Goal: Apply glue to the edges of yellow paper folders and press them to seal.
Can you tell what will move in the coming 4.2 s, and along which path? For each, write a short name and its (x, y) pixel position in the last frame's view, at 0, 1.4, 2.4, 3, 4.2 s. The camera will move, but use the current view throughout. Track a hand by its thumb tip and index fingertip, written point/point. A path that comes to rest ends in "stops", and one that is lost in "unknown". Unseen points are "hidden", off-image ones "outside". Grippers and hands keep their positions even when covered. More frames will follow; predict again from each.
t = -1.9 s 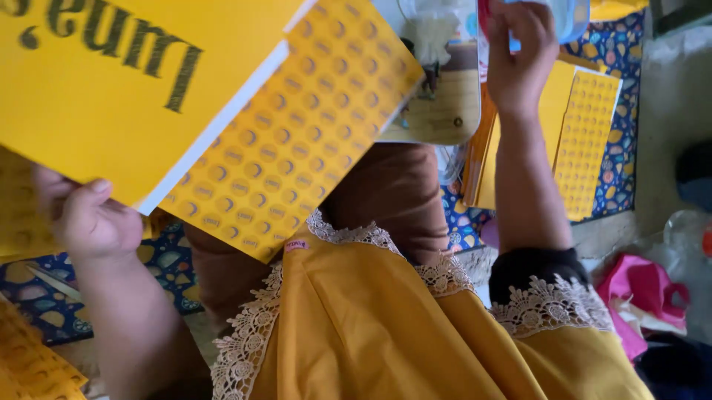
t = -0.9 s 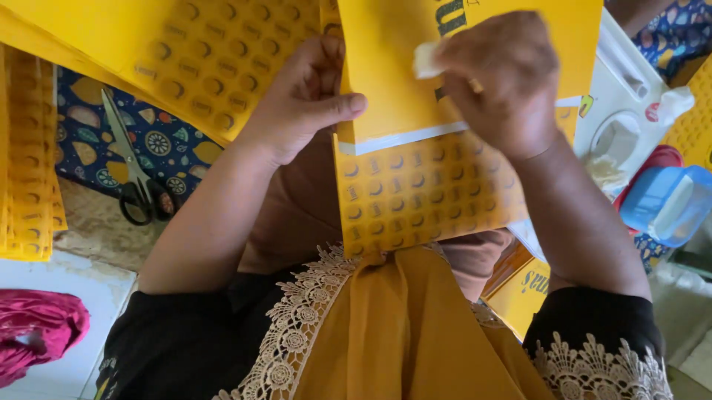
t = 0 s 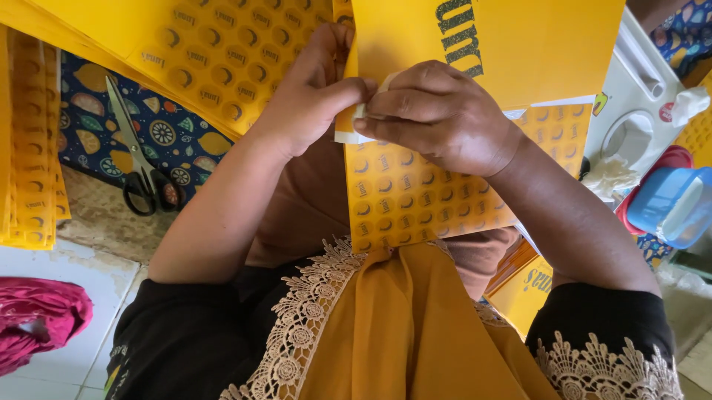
small white tissue wad: (373, 102) (389, 101) (367, 121) (372, 122) (400, 112)
right hand: (377, 126)/(359, 122) (394, 123)/(385, 117) (368, 113)/(366, 112) (367, 114)/(380, 112) (403, 104)/(403, 106)

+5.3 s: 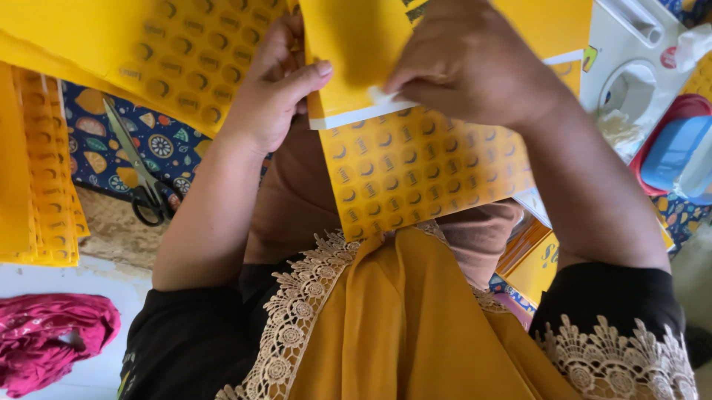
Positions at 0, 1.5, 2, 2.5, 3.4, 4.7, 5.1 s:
yellow Luna's paper folder: (445, 67) (439, 66) (435, 68) (446, 69) (448, 63) (460, 129) (469, 85)
small white tissue wad: (380, 96) (374, 101) (325, 115) (386, 91) hidden hidden hidden
left hand: (329, 68)/(323, 33) (327, 69)/(317, 37) (325, 68)/(318, 37) (332, 70)/(327, 36) (317, 57)/(326, 16) (354, 172)/(334, 168) (345, 96)/(284, 27)
right hand: (383, 84)/(387, 95) (372, 90)/(379, 99) (315, 102)/(323, 108) (390, 63)/(390, 92) (428, 154)/(419, 155) (368, 202)/(383, 193) (364, 142)/(372, 124)

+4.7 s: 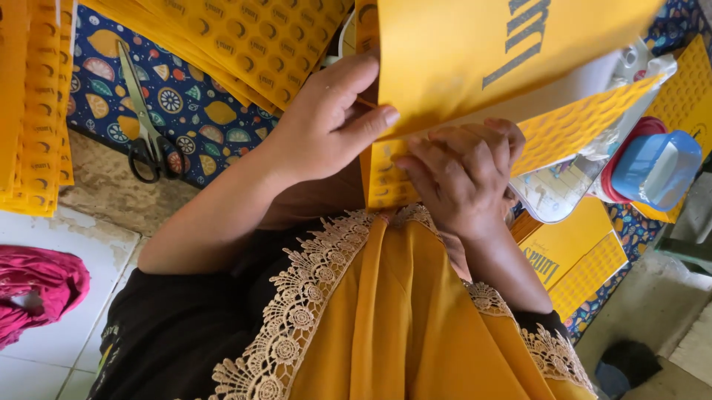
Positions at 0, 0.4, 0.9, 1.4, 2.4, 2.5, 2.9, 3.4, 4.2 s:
yellow Luna's paper folder: (501, 78) (500, 54) (492, 25) (481, 16) (478, 26) (480, 28) stops
left hand: (401, 109)/(381, 106) (382, 58)/outside (386, 72)/outside (385, 71)/outside (385, 86)/outside (384, 86)/outside (393, 62)/outside (400, 91)/outside (398, 76)/outside
right hand: (397, 154)/(416, 142) (391, 106)/(405, 86) (424, 79)/(434, 45) (463, 57)/(483, 46) (455, 63)/(474, 52) (456, 62)/(474, 50) (458, 60)/(476, 49) stops

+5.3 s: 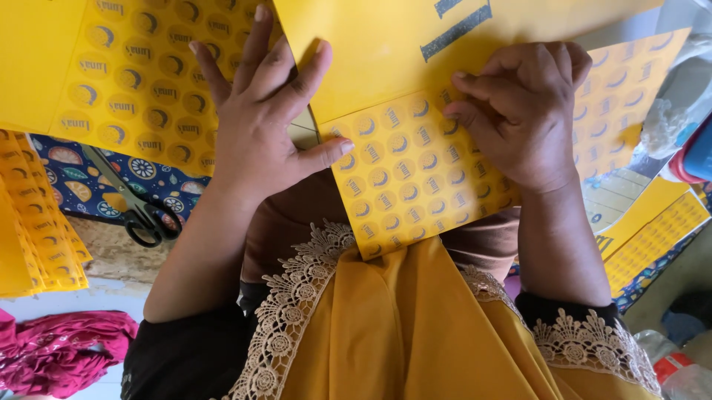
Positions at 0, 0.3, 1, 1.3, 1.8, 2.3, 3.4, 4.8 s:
yellow Luna's paper folder: (473, 67) (471, 67) (475, 59) (470, 56) (465, 56) (455, 51) (456, 47) (468, 56)
left hand: (355, 139)/(325, 48) (354, 140)/(326, 50) (352, 140)/(324, 52) (349, 139)/(322, 52) (341, 140)/(312, 54) (337, 145)/(308, 57) (337, 143)/(311, 55) (351, 142)/(323, 54)
right hand: (441, 99)/(455, 81) (441, 96)/(455, 82) (502, 74)/(511, 66) (502, 77)/(508, 63) (505, 80)/(516, 60) (536, 64)/(563, 44) (556, 72)/(614, 16) (528, 69)/(574, 9)

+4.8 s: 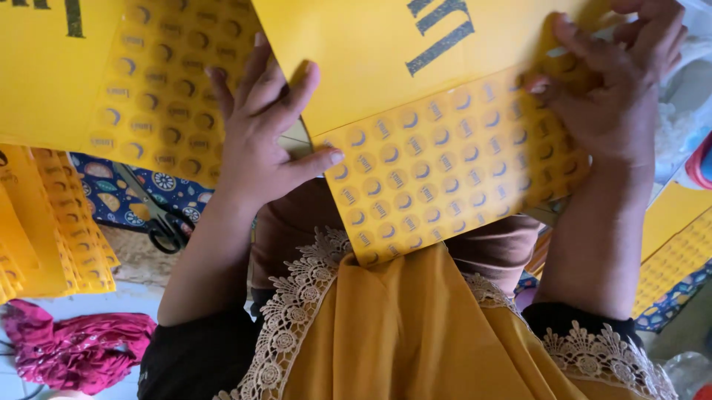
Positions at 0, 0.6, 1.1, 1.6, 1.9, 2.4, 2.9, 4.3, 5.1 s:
yellow Luna's paper folder: (451, 67) (448, 65) (441, 70) (430, 76) (421, 77) (428, 77) (439, 78) (432, 70) (436, 75)
small white tissue wad: hidden hidden hidden hidden hidden hidden hidden (422, 95) (402, 107)
left hand: (342, 151)/(311, 71) (345, 134)/(316, 68) (344, 132)/(314, 70) (338, 135)/(312, 70) (340, 145)/(309, 71) (343, 143)/(313, 73) (340, 138)/(311, 65) (338, 140)/(308, 65) (349, 164)/(311, 67)
right hand: (516, 77)/(556, 17) (522, 76)/(557, 18) (512, 130)/(487, 88) (414, 147)/(434, 102) (383, 163)/(384, 111) (341, 183)/(332, 132) (369, 197)/(403, 107) (435, 108)/(433, 103) (412, 112)/(410, 110)

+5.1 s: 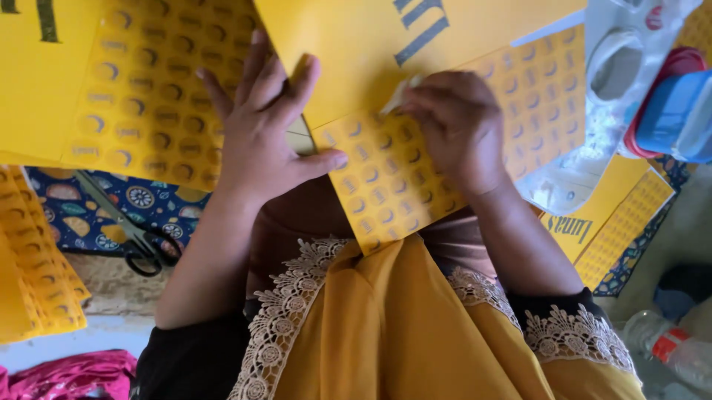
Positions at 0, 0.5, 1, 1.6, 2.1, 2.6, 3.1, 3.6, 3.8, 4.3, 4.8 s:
yellow Luna's paper folder: (428, 64) (419, 66) (419, 67) (418, 61) (416, 66) (417, 64) (416, 63) (418, 64) (417, 60) (415, 56) (416, 62)
small white tissue wad: (398, 97) (308, 138) (408, 94) (499, 99) (505, 50) (586, 97) (499, 61) hidden hidden hidden hidden
large crumpled white tissue: (603, 108) (603, 108) (603, 108) (603, 108) (603, 108) (603, 108) (603, 108) (603, 108) (603, 108) (596, 76) (499, 51)
right hand: (407, 101)/(406, 99) (333, 134)/(311, 133) (437, 96)/(403, 103) (523, 108)/(512, 99) (520, 43)/(518, 36) (605, 65)/(623, 60) (515, 74)/(496, 64) (632, 51)/(654, 45) (634, 84)/(638, 70) (592, 86)/(612, 88) (517, 56)/(512, 66)

